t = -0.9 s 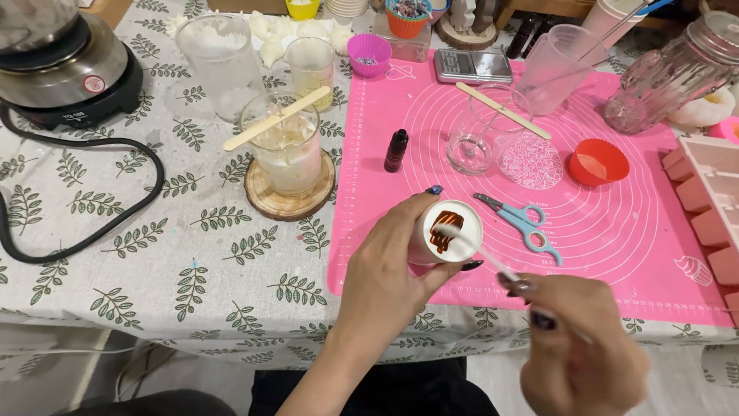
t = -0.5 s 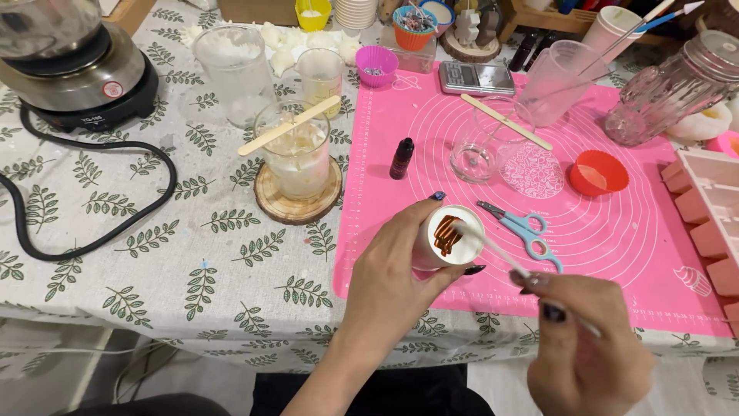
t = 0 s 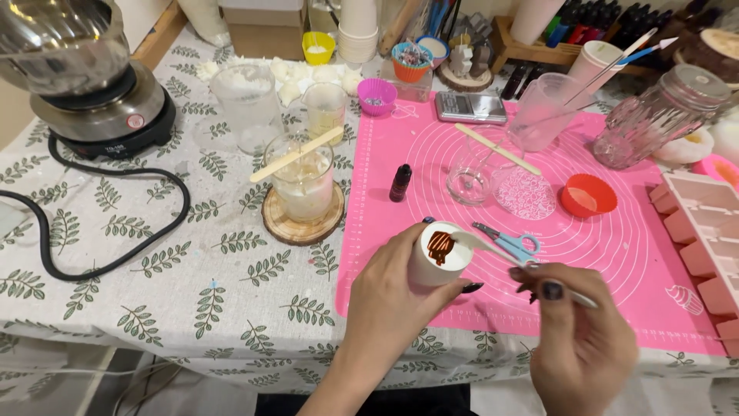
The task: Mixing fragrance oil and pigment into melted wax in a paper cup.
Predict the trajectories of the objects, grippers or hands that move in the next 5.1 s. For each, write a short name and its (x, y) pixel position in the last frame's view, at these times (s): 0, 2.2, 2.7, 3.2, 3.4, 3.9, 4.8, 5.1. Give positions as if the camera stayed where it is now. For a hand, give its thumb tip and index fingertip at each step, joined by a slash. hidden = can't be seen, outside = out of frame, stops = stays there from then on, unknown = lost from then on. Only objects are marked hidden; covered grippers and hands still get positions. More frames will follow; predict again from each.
white plastic spoon: (510, 261) hidden hidden (393, 192) (406, 209) (397, 233) (437, 188) (434, 178)
small black pigment bottle: (515, 82) (497, 23) (472, 48) (506, 215) (473, 296) (430, 306) (478, 255) (479, 237)
black bottle cap: hidden (513, 13) (498, 30) (514, 194) (455, 270) (406, 293) (460, 243) (459, 226)
right hand: (555, 284)/(545, 276) outside/(525, 36) (494, 44)/(476, 57) (530, 199)/(480, 202) (470, 281)/(448, 256) (442, 308)/(425, 308) (493, 262)/(484, 258) (490, 244)/(480, 239)

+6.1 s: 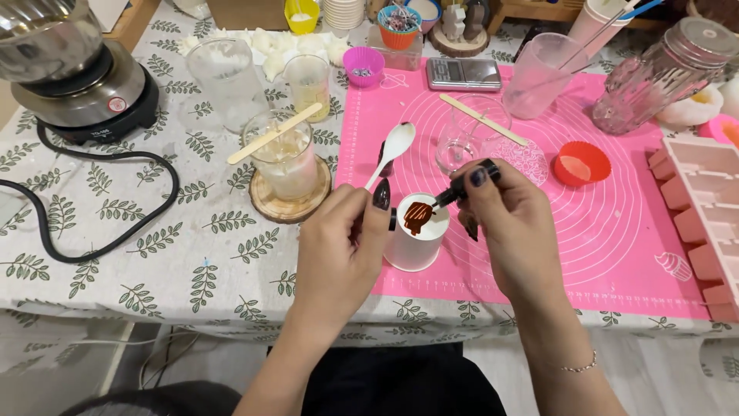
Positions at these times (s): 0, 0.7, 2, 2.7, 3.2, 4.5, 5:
white plastic spoon: (379, 170) (376, 181) (374, 193) (365, 187) (413, 227) (471, 232) (474, 231)
small black pigment bottle: (468, 184) (449, 176) (481, 204) (440, 182) hidden (448, 184) (448, 184)
black bottle cap: (391, 220) (390, 228) (377, 246) (361, 244) (397, 292) (361, 231) (364, 232)
left hand: (384, 202)/(367, 221) (380, 212)/(370, 230) (366, 222)/(364, 244) (349, 220)/(362, 245) (376, 259)/(398, 280) (364, 246)/(368, 209) (369, 247)/(366, 208)
right hand: (477, 173)/(461, 182) (439, 167)/(449, 181) (483, 225)/(497, 203) (440, 195)/(454, 169) (437, 271)/(442, 249) (500, 246)/(474, 229) (499, 245)/(477, 228)

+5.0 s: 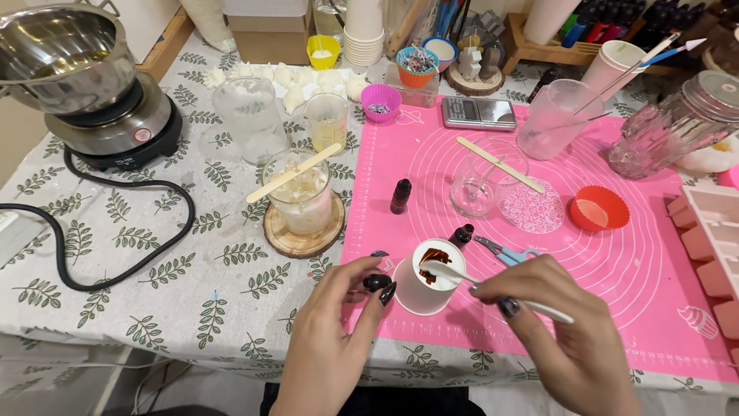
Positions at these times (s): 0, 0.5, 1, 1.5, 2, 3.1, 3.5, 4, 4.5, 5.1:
white plastic spoon: (487, 289) (485, 288) (481, 287) (484, 284) (480, 287) (494, 291) (487, 287) (491, 304) (492, 300) (509, 292)
black bottle cap: (375, 282) (377, 260) hidden hidden hidden hidden hidden hidden hidden hidden
left hand: (379, 299)/(378, 257) (375, 277)/(371, 244) (454, 310)/(404, 237) (448, 300)/(411, 247) (450, 300)/(415, 247) (451, 300)/(416, 247) (450, 301)/(415, 245) (449, 312)/(422, 252) (447, 311)/(420, 251) (450, 304)/(418, 246)
right hand: (513, 305)/(491, 287) (509, 307)/(487, 286) (504, 308)/(482, 285) (507, 304)/(485, 282) (510, 308)/(486, 286) (516, 314)/(492, 296) (512, 311)/(486, 287) (517, 330)/(496, 310) (517, 328)/(497, 308) (526, 322)/(505, 301)

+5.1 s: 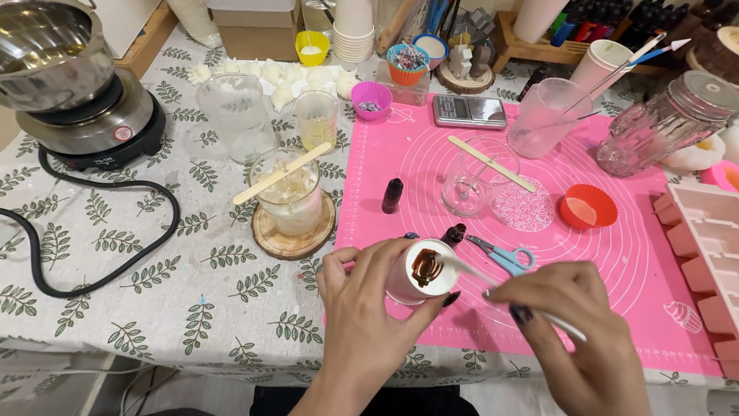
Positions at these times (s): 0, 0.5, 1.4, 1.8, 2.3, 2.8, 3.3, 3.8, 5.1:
white plastic spoon: (499, 290) (494, 288) (470, 296) (488, 289) (490, 293) (493, 295) (496, 294) (490, 313) (477, 305)
right hand: (515, 320)/(495, 299) (510, 316)/(488, 295) (499, 323)/(474, 299) (505, 315)/(486, 295) (510, 323)/(486, 303) (510, 326)/(486, 305) (513, 321)/(489, 304) (507, 340)/(487, 319) (499, 331)/(479, 304)

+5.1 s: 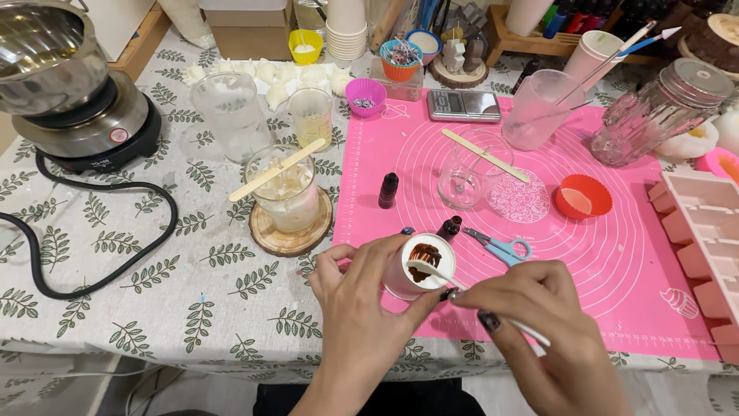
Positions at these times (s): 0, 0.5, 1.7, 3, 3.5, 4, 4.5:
white plastic spoon: (471, 295) (493, 283) (481, 293) (495, 277) (508, 297) (498, 305) (501, 304)
left hand: (439, 296)/(404, 240) (441, 298)/(405, 240) (443, 298)/(406, 241) (445, 300)/(408, 243) (443, 309)/(420, 250) stops
right hand: (494, 319)/(472, 293) (516, 316)/(492, 285) (506, 325)/(480, 297) (510, 302)/(489, 278) (525, 320)/(506, 298) (519, 329)/(498, 307) (523, 330)/(500, 308)

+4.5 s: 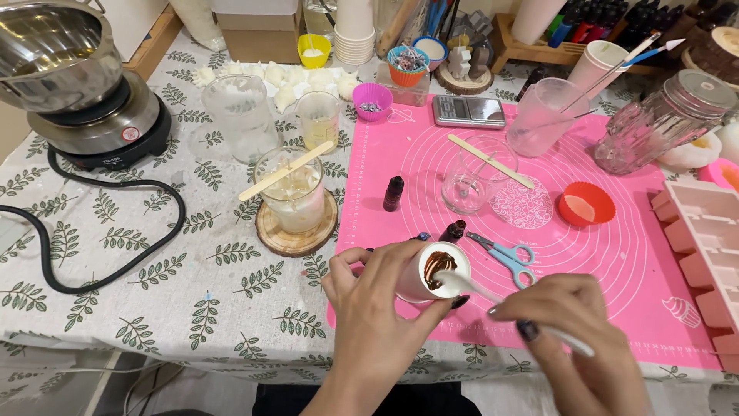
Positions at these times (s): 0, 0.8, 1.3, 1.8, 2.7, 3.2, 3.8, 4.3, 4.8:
white plastic spoon: (505, 305) (506, 291) (501, 293) (516, 286) (500, 291) (492, 292) (507, 281) (507, 285) (500, 293)
right hand: (526, 331)/(503, 309) (528, 314)/(503, 297) (525, 316)/(501, 299) (545, 299)/(518, 292) (528, 307)/(503, 297) (523, 302)/(498, 293) (530, 300)/(507, 292) (534, 305)/(508, 294) (525, 309)/(501, 298)

